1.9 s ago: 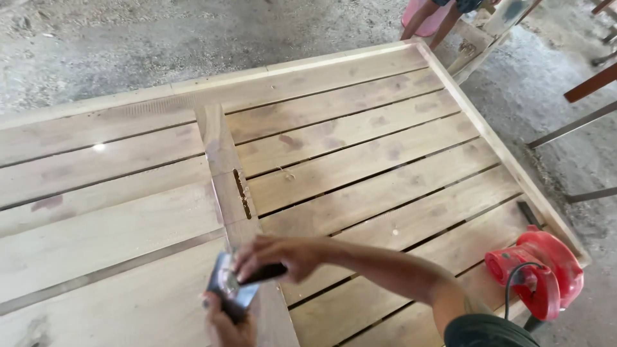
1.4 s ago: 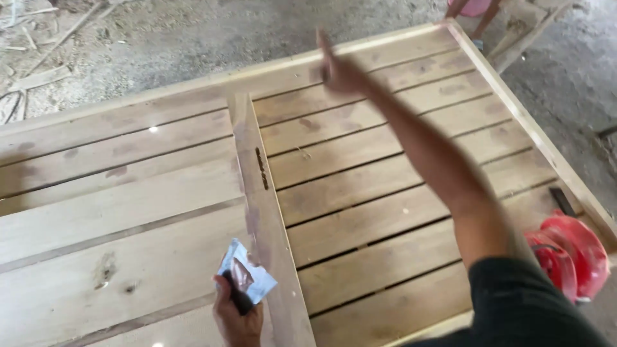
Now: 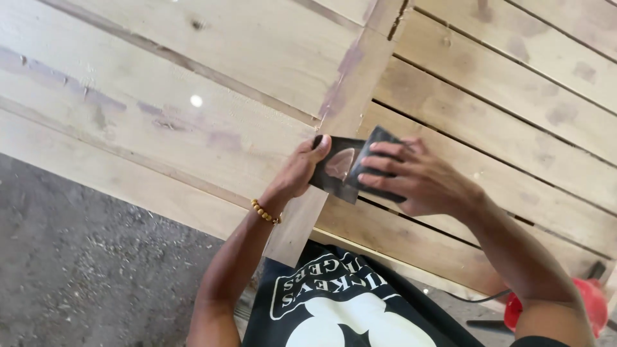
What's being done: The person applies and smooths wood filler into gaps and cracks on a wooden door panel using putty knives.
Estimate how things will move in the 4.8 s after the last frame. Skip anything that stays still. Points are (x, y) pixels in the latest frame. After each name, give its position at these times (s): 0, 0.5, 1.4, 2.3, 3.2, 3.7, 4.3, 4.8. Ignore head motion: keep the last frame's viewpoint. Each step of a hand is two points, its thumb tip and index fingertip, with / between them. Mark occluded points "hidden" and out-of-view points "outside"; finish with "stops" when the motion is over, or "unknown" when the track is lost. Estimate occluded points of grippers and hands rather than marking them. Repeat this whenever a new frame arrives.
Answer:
wide metal putty knife loaded with pink filler: (336, 168) (265, 152) (290, 151) (272, 168) (268, 178) (265, 175) (310, 170) (318, 184)
metal putty knife with black grip: (378, 164) (359, 82) (358, 110) (343, 101) (303, 98) (348, 73) (362, 175) (375, 181)
left hand: (325, 134)/(339, 146) (231, 135)/(252, 134) (259, 143)/(278, 140) (240, 160)/(259, 153) (237, 174)/(256, 166) (234, 171)/(252, 163) (277, 160)/(302, 150) (288, 169)/(308, 162)
right hand: (389, 191)/(361, 176) (375, 106)/(350, 89) (371, 129)/(345, 120) (358, 123)/(330, 115) (346, 107)/(331, 111) (369, 97)/(338, 87) (371, 182)/(358, 165) (375, 195)/(365, 180)

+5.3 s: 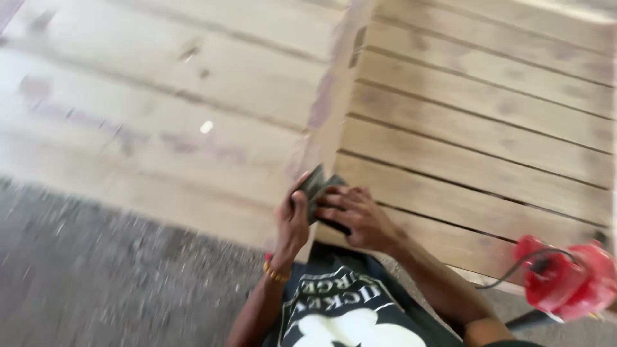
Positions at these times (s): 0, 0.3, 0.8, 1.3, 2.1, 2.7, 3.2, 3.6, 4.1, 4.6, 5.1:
wide metal putty knife loaded with pink filler: (309, 190) (260, 187) (239, 186) (129, 160) outside outside outside outside (65, 110) (79, 96) (66, 58)
metal putty knife with black grip: (333, 202) (310, 209) (275, 180) (223, 168) (187, 149) (119, 134) (97, 121) (87, 129) (45, 105) (91, 97) (200, 70)
left hand: (298, 190)/(306, 175) (243, 190)/(253, 173) (213, 163)/(237, 163) (89, 148)/(126, 145) outside outside outside outside (40, 96)/(64, 100) (72, 70)/(96, 84) (42, 34)/(68, 44)
right hand: (346, 226)/(317, 211) (323, 231)/(298, 216) (282, 199)/(259, 176) (234, 191)/(208, 169) (191, 161)/(187, 144) (122, 145)/(122, 124) (94, 137)/(97, 117) (88, 143)/(89, 127) (55, 125)/(28, 90) (96, 127)/(63, 89) (201, 86)/(195, 62)

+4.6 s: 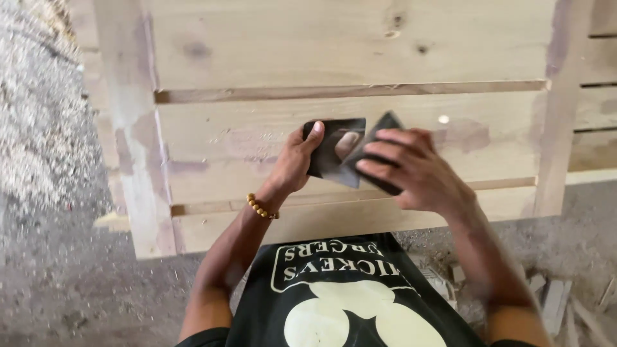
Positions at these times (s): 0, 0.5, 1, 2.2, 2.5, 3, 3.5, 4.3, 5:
wide metal putty knife loaded with pink filler: (336, 149) (287, 107) (291, 116) (295, 135) (304, 136) (308, 134) (331, 120) (282, 102) (276, 118)
metal putty knife with black grip: (376, 152) (412, 53) (398, 10) (400, 36) (396, 55) (399, 64) (402, 85) (369, 100) (338, 70)
left hand: (318, 123)/(336, 126) (254, 89)/(271, 86) (256, 100)/(273, 99) (265, 120)/(280, 117) (274, 120)/(290, 118) (278, 118)/(295, 116) (298, 106)/(316, 106) (255, 86)/(274, 82) (241, 105)/(259, 96)
right hand: (383, 179)/(363, 159) (416, 74)/(406, 46) (415, 29)/(396, 7) (409, 56)/(400, 32) (404, 73)/(392, 48) (414, 78)/(397, 57) (410, 101)/(391, 82) (367, 130)/(354, 101) (356, 88)/(339, 62)

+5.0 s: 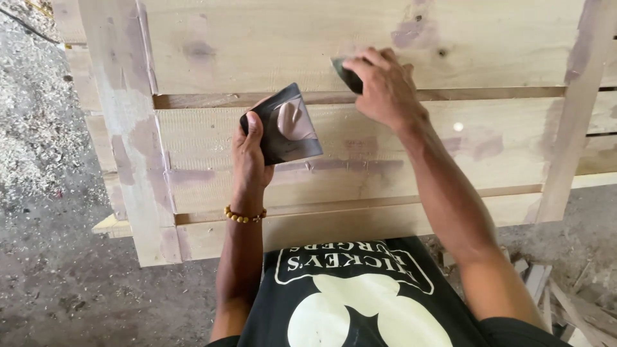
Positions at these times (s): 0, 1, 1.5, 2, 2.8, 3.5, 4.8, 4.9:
wide metal putty knife loaded with pink filler: (283, 127) (311, 129) (334, 119) (384, 100) (345, 103) (343, 126) (363, 123) (371, 122)
metal putty knife with black grip: (349, 74) (418, 82) (445, 59) (426, 111) (436, 11) (443, 32) (425, 84) (420, 122)
left hand: (247, 115)/(265, 103) (281, 112)/(297, 106) (303, 103)/(315, 111) (355, 77)/(374, 77) (311, 96)/(322, 86) (310, 122)/(322, 113) (330, 125)/(349, 113) (340, 119)/(356, 105)
right hand: (368, 94)/(351, 66) (425, 99)/(414, 77) (460, 83)/(442, 58) (414, 129)/(419, 103) (457, 34)/(427, 19) (459, 52)/(432, 36) (428, 108)/(409, 83) (426, 144)/(412, 115)

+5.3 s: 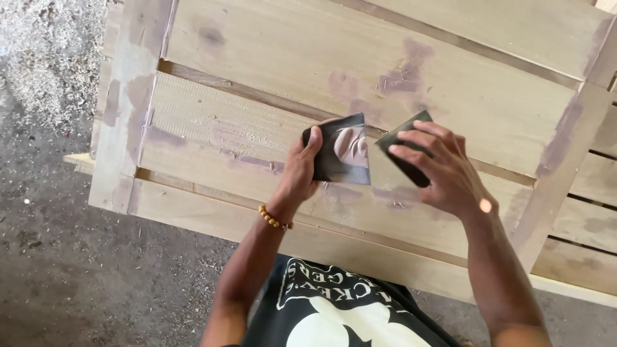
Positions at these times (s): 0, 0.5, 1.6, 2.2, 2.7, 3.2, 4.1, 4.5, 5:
wide metal putty knife loaded with pink filler: (339, 150) (217, 91) (164, 85) (162, 95) (162, 70) (164, 82) (118, 77) (112, 86) (138, 90)
metal putty knife with black grip: (409, 147) (381, 53) (303, 9) outside (154, 70) (183, 77) outside outside (119, 64)
left hand: (314, 127)/(336, 121) (181, 66)/(213, 62) (126, 62)/(161, 61) (127, 73)/(160, 76) (129, 51)/(161, 45) (145, 49)/(177, 57) (77, 64)/(109, 63) (71, 74)/(105, 71) (98, 89)/(119, 85)
right hand: (405, 180)/(387, 152) (387, 82)/(377, 49) (315, 34)/(304, 9) (265, 18)/outside (176, 96)/(126, 62) (203, 109)/(152, 87) outside outside (148, 92)/(91, 54)

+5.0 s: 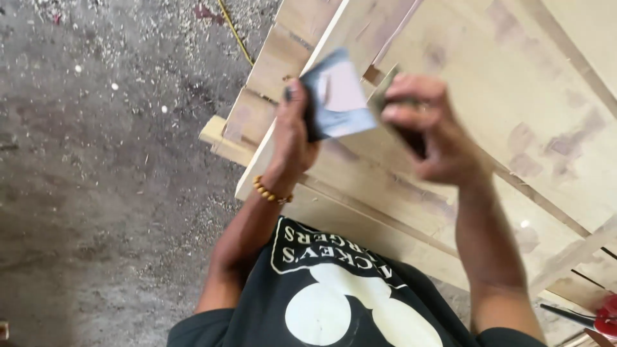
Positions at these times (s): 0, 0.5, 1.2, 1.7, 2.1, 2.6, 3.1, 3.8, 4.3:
wide metal putty knife loaded with pink filler: (335, 97) (312, 140) (182, 174) (190, 221) (240, 240) (287, 312) outside outside (488, 333)
metal putty knife with black grip: (397, 111) (402, 152) (354, 171) (337, 167) (333, 203) (320, 335) outside outside (456, 344)
left hand: (289, 83)/(307, 80) (275, 115)/(302, 115) (135, 176)/(160, 158) (152, 231)/(171, 212) (206, 248)/(229, 231) (275, 298)/(296, 291) outside/(353, 341) outside/(465, 346) (513, 340)/(499, 318)
right hand: (400, 139)/(396, 108) (395, 170)/(381, 161) (372, 191)/(339, 175) (360, 183)/(329, 173) (357, 208)/(322, 203) (313, 330)/(314, 341) outside outside (445, 343)/(463, 344)

